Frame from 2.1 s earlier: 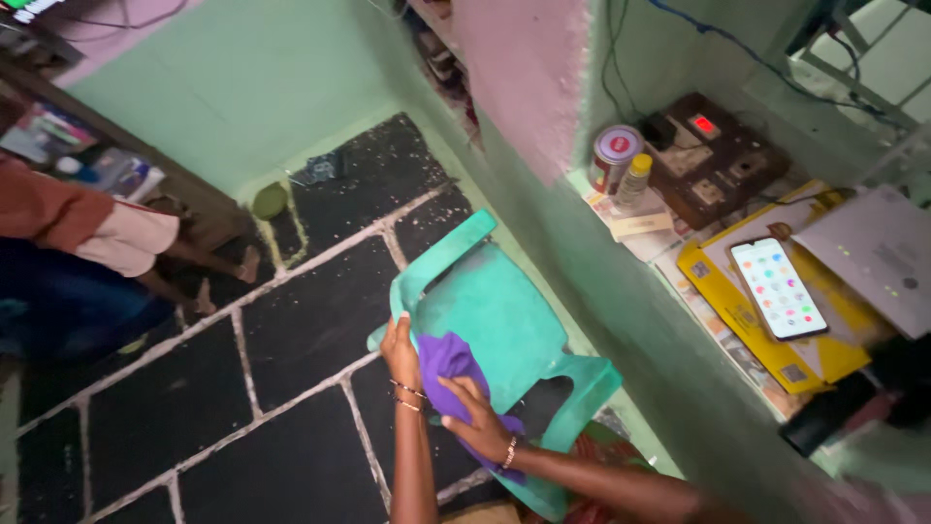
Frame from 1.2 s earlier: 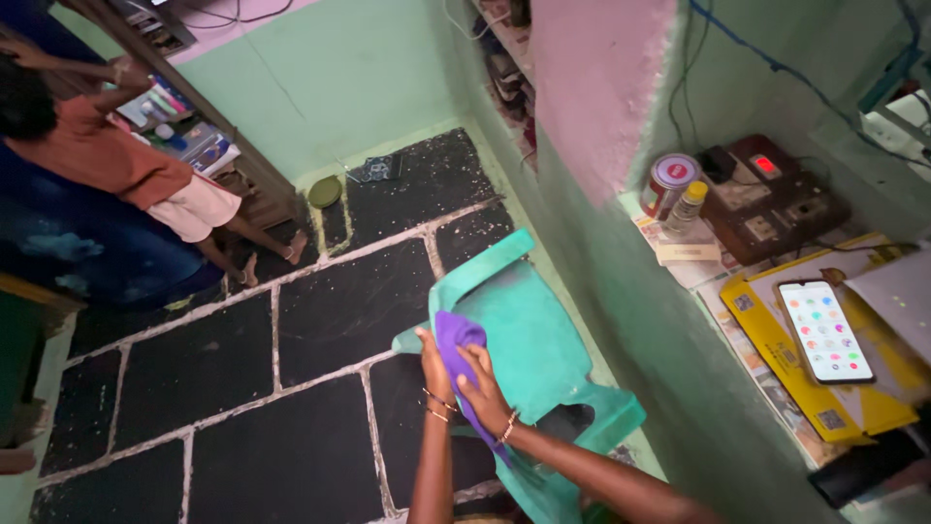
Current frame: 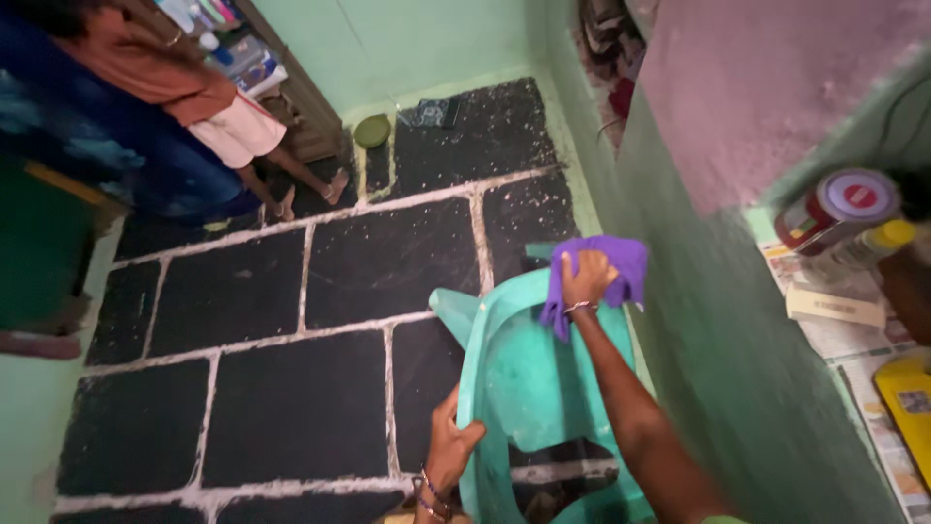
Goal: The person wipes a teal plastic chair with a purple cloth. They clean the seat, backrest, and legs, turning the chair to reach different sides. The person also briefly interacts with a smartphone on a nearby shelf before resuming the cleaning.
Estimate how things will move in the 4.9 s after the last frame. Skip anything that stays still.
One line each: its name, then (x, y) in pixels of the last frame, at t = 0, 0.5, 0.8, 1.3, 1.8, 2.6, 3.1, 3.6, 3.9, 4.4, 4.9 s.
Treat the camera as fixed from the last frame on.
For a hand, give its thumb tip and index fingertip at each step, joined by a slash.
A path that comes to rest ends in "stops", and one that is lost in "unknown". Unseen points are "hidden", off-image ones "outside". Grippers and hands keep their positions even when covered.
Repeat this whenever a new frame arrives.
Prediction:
teal plastic chair: (527, 390) (532, 381) (521, 367) (507, 335) (508, 320) (537, 331) (546, 363) (554, 387) (562, 384) (584, 393) (564, 387)
purple cloth: (596, 272) (608, 299) (557, 358) (548, 366) (554, 386) (602, 408) (616, 481) (545, 503) (514, 495) (519, 411) (537, 478)
left hand: (478, 423)/(480, 375) (465, 429)/(467, 383) (454, 414)/(461, 376) (455, 400)/(463, 357) (445, 391)/(452, 350) (454, 395)/(459, 354) (471, 388)/(477, 353) (476, 367)/(478, 336) (483, 362)/(482, 336) (499, 336)/(506, 335) (493, 326)/(497, 312)
right hand: (563, 255)/(577, 253) (638, 259)/(623, 263) (556, 341)/(550, 346) (570, 343)/(589, 332) (514, 410)/(502, 400) (592, 410)/(605, 381) (595, 495)/(593, 460) (531, 513)/(525, 479) (515, 513)/(521, 463) (503, 446)/(526, 406) outside/(553, 474)

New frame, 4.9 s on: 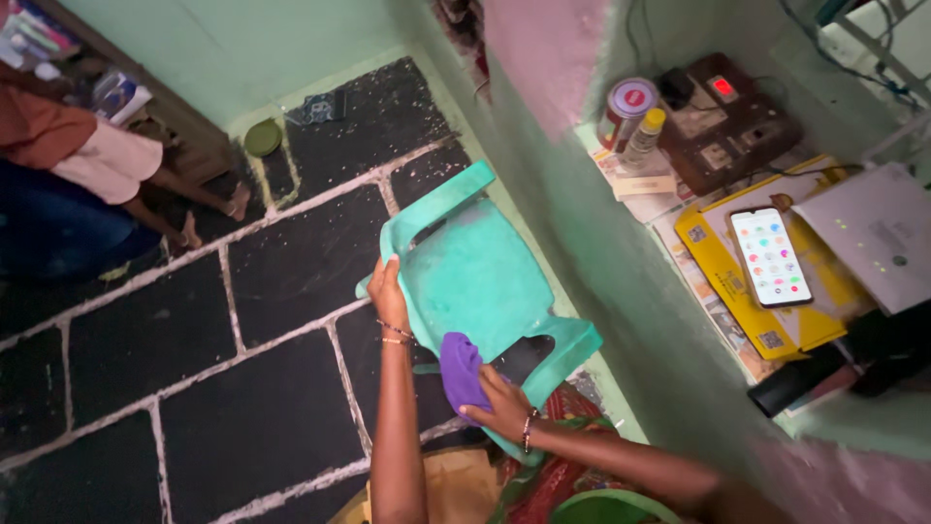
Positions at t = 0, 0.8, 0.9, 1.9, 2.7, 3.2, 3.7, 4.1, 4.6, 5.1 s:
teal plastic chair: (465, 294) (457, 284) (454, 288) (475, 301) (484, 298) (481, 305) (473, 296) (466, 290) (471, 286) (449, 283)
purple cloth: (463, 373) (451, 344) (455, 348) (459, 307) (478, 296) (478, 296) (472, 307) (476, 354) (438, 262) (450, 331)
left hand: (394, 259)/(397, 249) (406, 289)/(399, 278) (405, 291)/(405, 282) (409, 305)/(414, 278) (456, 329)/(450, 326) (457, 324)/(456, 321) (439, 311)/(431, 292) (440, 304)/(439, 300) (432, 312)/(438, 306) (428, 310)/(421, 299)
right hand: (463, 409)/(475, 366) (456, 381)/(464, 335) (457, 387)/(465, 348) (453, 323)/(452, 307) (476, 308)/(463, 312) (476, 310)/(465, 313) (477, 320)/(465, 326) (473, 373)/(465, 374) (433, 285)/(429, 284) (444, 348)/(442, 360)

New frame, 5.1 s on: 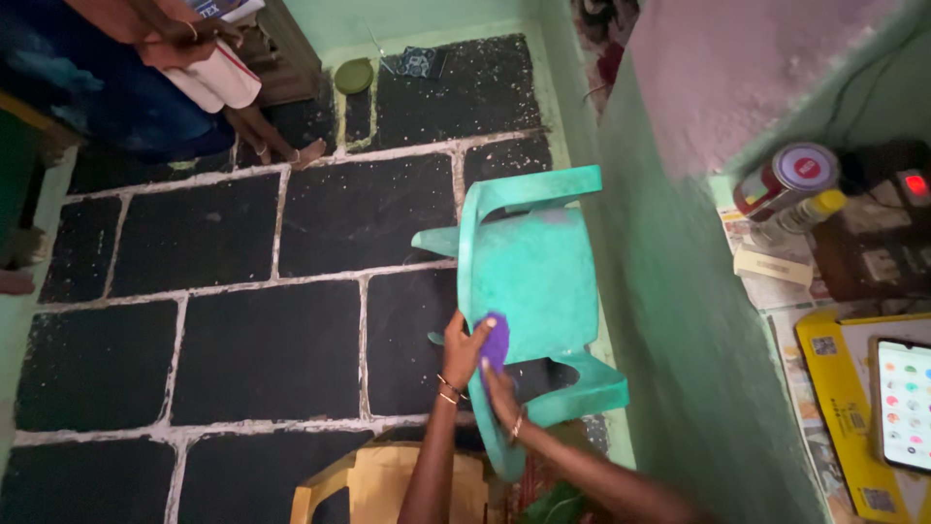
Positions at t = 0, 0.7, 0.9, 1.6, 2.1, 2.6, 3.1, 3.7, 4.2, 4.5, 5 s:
teal plastic chair: (519, 298) (536, 304) (531, 301) (537, 328) (537, 326) (517, 328) (517, 316) (506, 321) (489, 299) (491, 308) (523, 280)
purple cloth: (496, 341) (519, 236) (498, 293) (498, 341) (490, 256) (533, 228) (616, 262) (556, 324) (576, 322) (521, 282) (508, 348)
left hand: (489, 320)/(484, 304) (497, 343)/(494, 321) (498, 344)/(499, 329) (489, 354)/(489, 340) (470, 392)/(472, 375) (451, 417)/(445, 396) (445, 410)/(442, 385) (442, 408)/(439, 385) (416, 401)/(414, 379) (417, 396)/(415, 374) (465, 332)/(457, 310)
right hand: (486, 358)/(477, 366) (502, 252)/(486, 263) (491, 306)/(479, 317) (496, 355)/(514, 319) (493, 256)/(499, 238) (516, 231)/(534, 210) (625, 237)/(636, 242) (576, 298)/(576, 287) (566, 288)/(585, 287) (500, 302)/(505, 295) (522, 350)/(503, 331)

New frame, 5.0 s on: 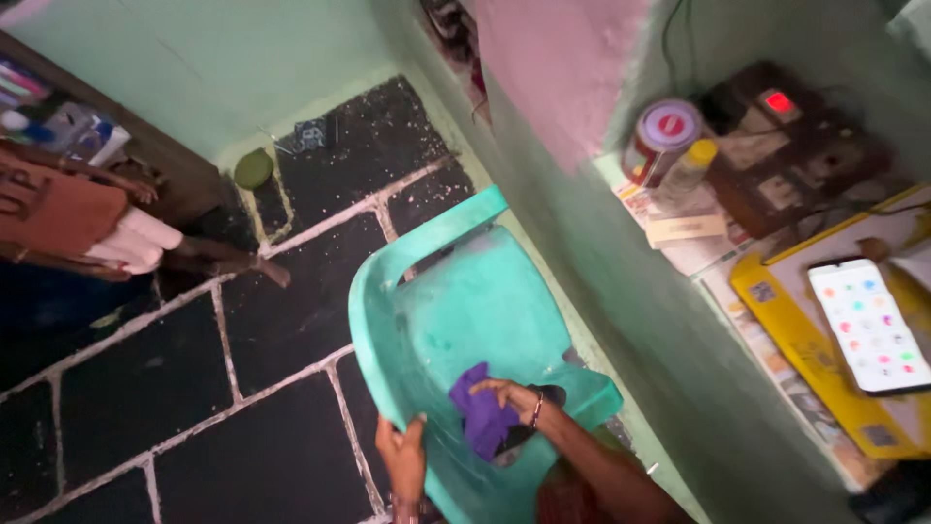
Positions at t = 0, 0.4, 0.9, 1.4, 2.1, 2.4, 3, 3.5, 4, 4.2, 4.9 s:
teal plastic chair: (463, 338) (486, 373) (472, 392) (426, 386) (404, 353) (414, 346) (467, 357) (473, 366) (434, 425) (425, 436) (404, 455)
purple cloth: (483, 409) (485, 410) (551, 480) outside (572, 411) (612, 388) (567, 474) (590, 496) (586, 456) (570, 441) (559, 439)
left hand: (422, 418)/(406, 398) (443, 378)/(435, 367) (438, 380)/(424, 367) (405, 397)/(388, 381) (394, 417)/(385, 401) (391, 415)/(381, 396) (415, 396)/(396, 370) (387, 381)/(374, 374) (328, 441)/(305, 424) (317, 453)/(297, 438) (298, 519)/(275, 512)
right hand: (497, 405)/(471, 393) (472, 421)/(456, 405) (518, 470)/(518, 466) (536, 469)/(539, 458) (531, 442)/(528, 421) (575, 405)/(577, 379) (534, 461)/(530, 456) (548, 448)/(551, 441) (562, 421)/(549, 402) (563, 413)/(547, 398) (560, 412)/(543, 402)

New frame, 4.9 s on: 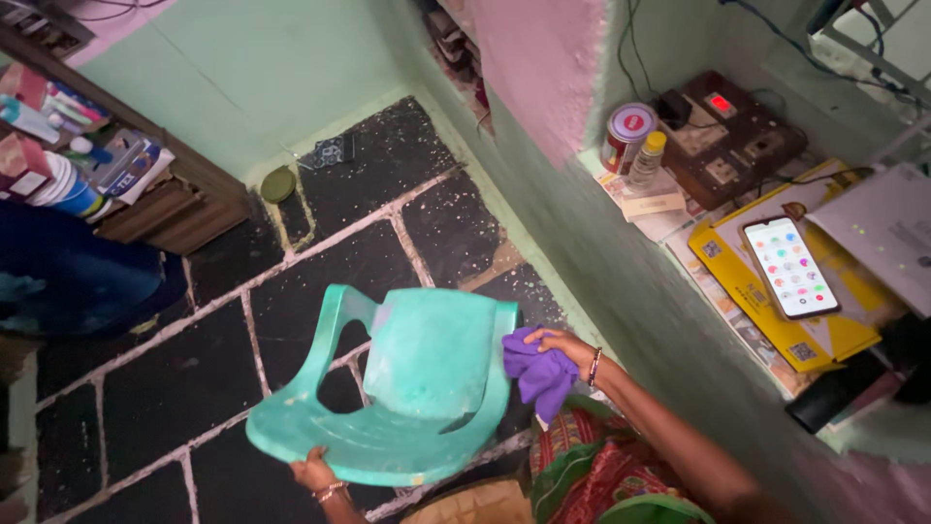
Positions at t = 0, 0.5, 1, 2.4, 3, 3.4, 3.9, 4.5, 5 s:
teal plastic chair: (410, 381) (413, 399) (412, 408) (396, 424) stops
purple cloth: (540, 373) (531, 360) (520, 355) (475, 345) (476, 330) (438, 348) (438, 348) (433, 328) (445, 342)
left hand: (321, 440)/(302, 436) (325, 481)/(313, 479) (336, 478)/(316, 481) (457, 326)/(461, 316) (414, 334)/(408, 328) (406, 342)/(431, 329) (418, 348)/(429, 332) (342, 364)/(361, 328) (366, 353)/(347, 328)
right hand: (540, 350)/(526, 344) (534, 336)/(521, 331) (522, 334)/(509, 329) (500, 364)/(499, 344) (504, 294)/(502, 287) (480, 397)/(469, 377) (490, 307)/(472, 318) (494, 279)/(479, 276) (498, 287)/(493, 266)

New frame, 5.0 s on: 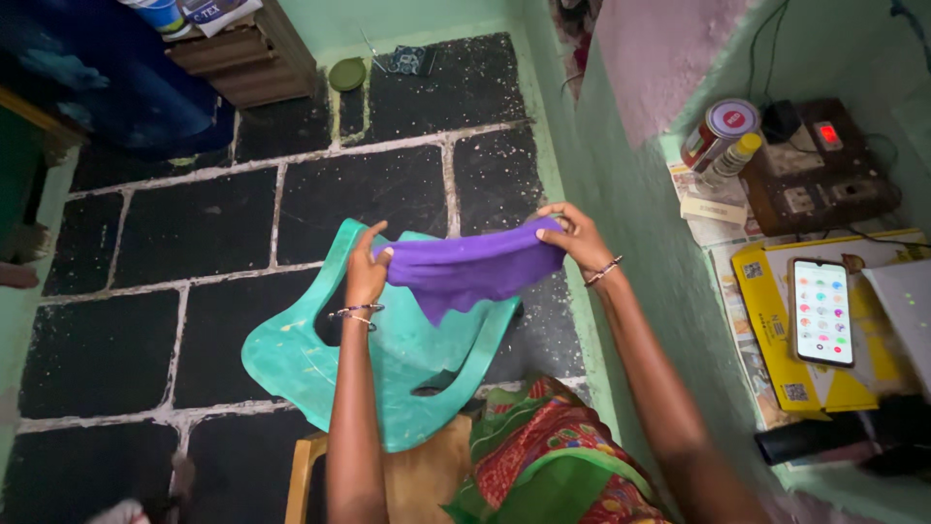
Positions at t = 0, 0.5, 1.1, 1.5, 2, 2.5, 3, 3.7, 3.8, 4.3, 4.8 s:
purple cloth: (468, 269) (464, 239) (472, 272) (473, 305) (481, 339) (482, 343) (481, 330) (485, 327) (491, 308) (459, 369) (387, 419)
left hand: (390, 252)/(379, 221) (389, 217)/(383, 204) (432, 268)/(428, 270) (466, 298)/(466, 297) (474, 357)/(471, 338) (477, 329)/(468, 318) (469, 348)/(453, 333) (409, 363)/(395, 345) (388, 379)/(373, 362) (351, 407)/(320, 405) (338, 416)/(316, 413)
right hand: (540, 236)/(542, 214) (548, 223)/(546, 193) (508, 262)/(509, 251) (484, 305)/(482, 286) (496, 367)/(494, 365) (491, 350)/(502, 338) (500, 328)/(508, 311) (488, 346)/(484, 330) (493, 332)/(491, 314) (470, 386)/(453, 361) (399, 426)/(379, 408)

